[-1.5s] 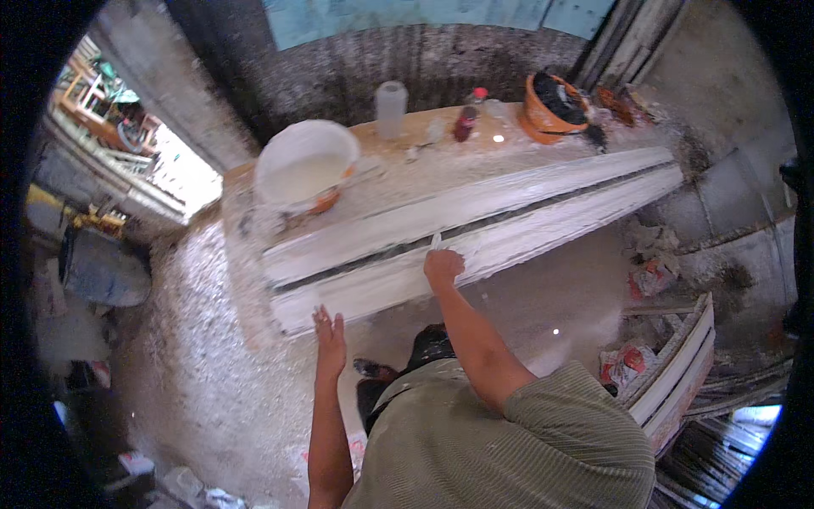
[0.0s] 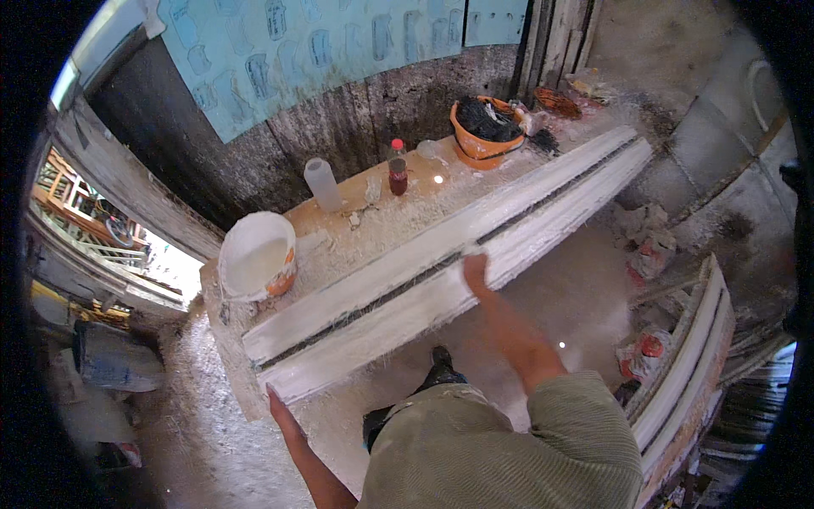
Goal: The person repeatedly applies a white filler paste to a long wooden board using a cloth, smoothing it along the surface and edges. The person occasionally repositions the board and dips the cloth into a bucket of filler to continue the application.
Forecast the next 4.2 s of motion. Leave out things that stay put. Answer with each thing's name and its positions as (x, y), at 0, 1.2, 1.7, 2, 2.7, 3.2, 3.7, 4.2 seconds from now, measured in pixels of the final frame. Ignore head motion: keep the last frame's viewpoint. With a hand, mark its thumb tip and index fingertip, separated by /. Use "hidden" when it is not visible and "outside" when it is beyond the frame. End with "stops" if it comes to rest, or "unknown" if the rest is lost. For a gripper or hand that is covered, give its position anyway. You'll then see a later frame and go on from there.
thin dark string loop: (354, 220) (354, 220) (354, 220) (361, 207) (245, 336) (211, 364) (215, 363) (256, 332)
thin dark string loop: (354, 220) (354, 220) (354, 220) (360, 207) (238, 338) (202, 366) (205, 369) (215, 366)
left hand: (271, 389)/(271, 383) (311, 410)/(310, 409) (305, 409)/(305, 406) (311, 416)/(309, 413) (262, 340)/(265, 333) (228, 359)/(235, 355) (227, 368)/(237, 367) (231, 371)/(242, 373)
right hand: (461, 258)/(462, 255) (377, 224)/(378, 223) (381, 224)/(381, 222) (384, 215)/(383, 210) (262, 324)/(263, 319) (253, 363)/(253, 357) (219, 351)/(216, 344) (273, 326)/(278, 323)

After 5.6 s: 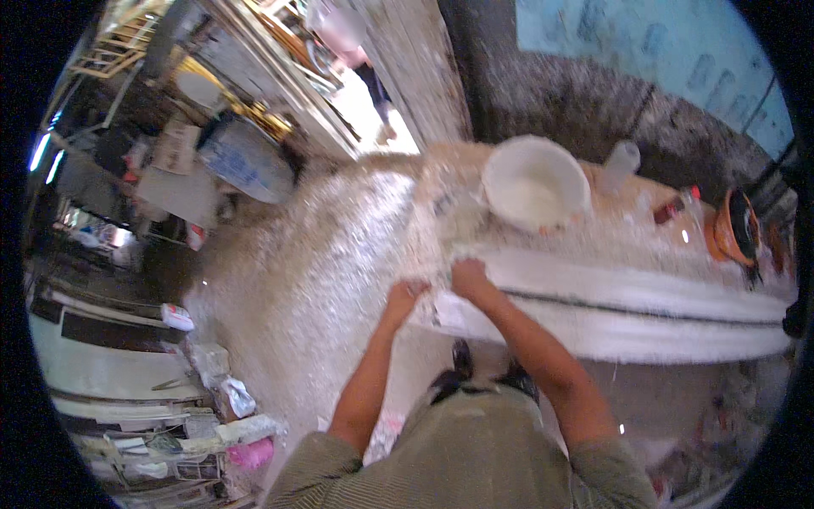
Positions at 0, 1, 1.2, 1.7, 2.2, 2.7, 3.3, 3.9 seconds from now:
thin dark string loop: (421, 289) (437, 308) hidden hidden hidden hidden hidden hidden
left hand: (427, 287)/(426, 287) (431, 320)/(429, 317) (421, 311)/(421, 310) (429, 307)/(425, 304) (425, 303)/(420, 304) (425, 308)/(420, 309) (425, 301)/(421, 301) (430, 288)/(423, 279)
right hand: (454, 283)/(456, 274) (444, 326)/(439, 310) (446, 320)/(448, 311) (520, 320)/(536, 323) (455, 334)/(464, 319) (454, 294)/(466, 294) (456, 333)/(453, 328) (524, 289)/(531, 282)

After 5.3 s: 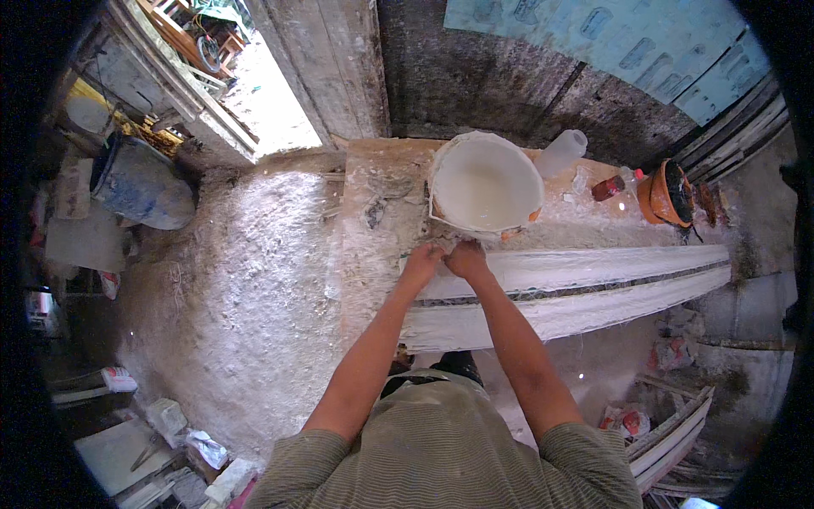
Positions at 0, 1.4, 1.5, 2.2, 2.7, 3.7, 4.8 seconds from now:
left hand: (441, 247)/(438, 250) (388, 288)/(382, 291) (384, 285)/(379, 289) (377, 272)/(368, 275) (377, 279)/(371, 282) (369, 281)/(365, 280) (468, 299)/(483, 267)
right hand: (448, 254)/(455, 241) (409, 301)/(409, 288) (409, 307)/(412, 295) (473, 274)/(486, 274) (420, 295)/(433, 279) (378, 281)/(388, 280) (565, 272)/(565, 276)

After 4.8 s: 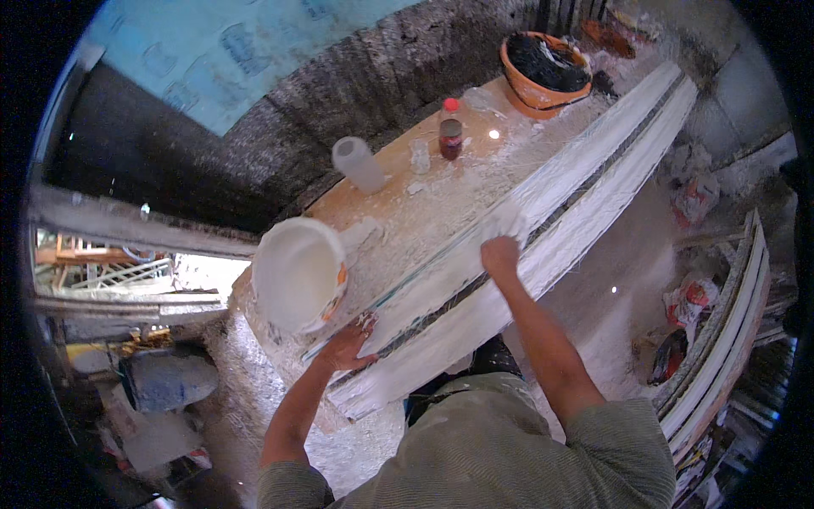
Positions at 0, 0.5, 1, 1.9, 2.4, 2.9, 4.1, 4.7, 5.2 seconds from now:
left hand: (377, 355)/(374, 318) (508, 273)/(509, 240) (387, 364)/(387, 336) (329, 378)/(326, 356) (451, 289)/(448, 256) (404, 340)/(408, 310) (336, 381)/(341, 364) (437, 303)/(443, 279) (442, 297)/(448, 275)
right hand: (472, 256)/(478, 257) (541, 202)/(544, 206) (419, 302)/(429, 297) (322, 353)/(338, 339) (501, 229)/(505, 233) (431, 277)/(454, 255) (368, 360)/(379, 358) (479, 262)/(486, 263) (488, 271)/(499, 275)

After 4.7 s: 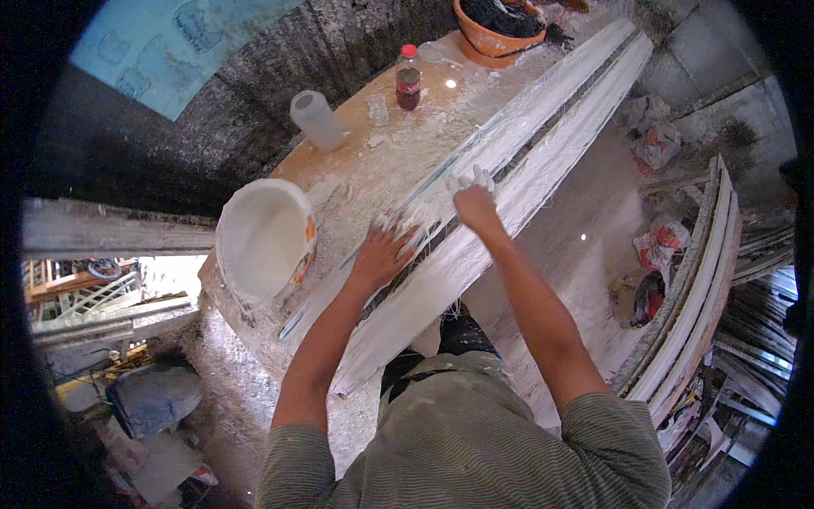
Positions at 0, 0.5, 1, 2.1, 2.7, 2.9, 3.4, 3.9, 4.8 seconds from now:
left hand: (412, 254)/(414, 229) (416, 247)/(419, 224) (363, 311)/(364, 288) (328, 341)/(322, 321) (379, 300)/(378, 274) (337, 342)/(331, 319) (297, 385)/(284, 370) (346, 384)/(340, 362) (484, 283)/(482, 257)
right hand: (450, 207)/(456, 208) (460, 216)/(471, 219) (370, 293)/(383, 258) (330, 315)/(341, 297) (445, 240)/(442, 216) (409, 320)/(406, 299) (338, 381)/(345, 373) (393, 324)/(399, 319) (522, 192)/(527, 196)

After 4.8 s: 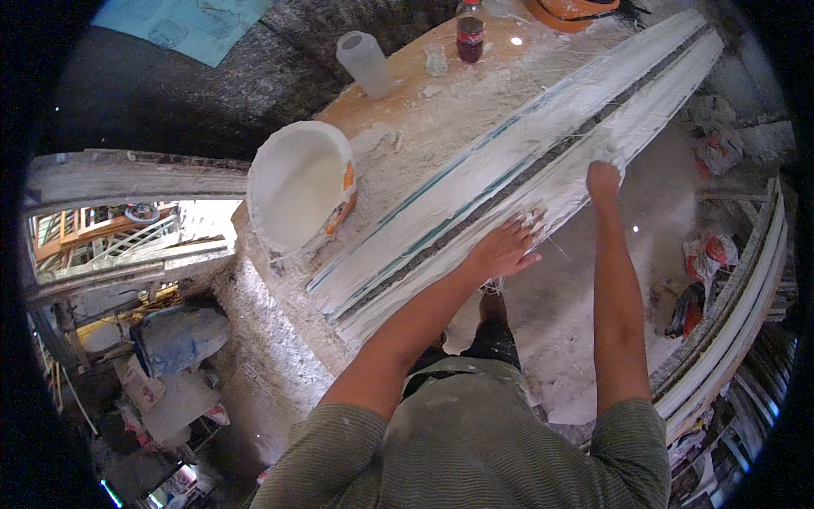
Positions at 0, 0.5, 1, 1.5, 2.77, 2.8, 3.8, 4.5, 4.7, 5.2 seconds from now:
left hand: (533, 260)/(535, 231) (362, 323)/(362, 303) (383, 284)/(390, 261) (560, 144)/(560, 127) (495, 208)/(487, 182) (483, 221)/(474, 194) (554, 149)/(540, 118) (594, 133)/(585, 115) (569, 136)/(553, 113) (595, 115)/(581, 89)
right hand: (584, 168)/(589, 173) (405, 299)/(416, 279) (414, 251)/(422, 243) (595, 99)/(596, 105) (532, 149)/(538, 151) (520, 160)/(526, 161) (607, 76)/(609, 81) (588, 97)/(589, 84) (597, 92)/(599, 87) (603, 83)/(604, 84)

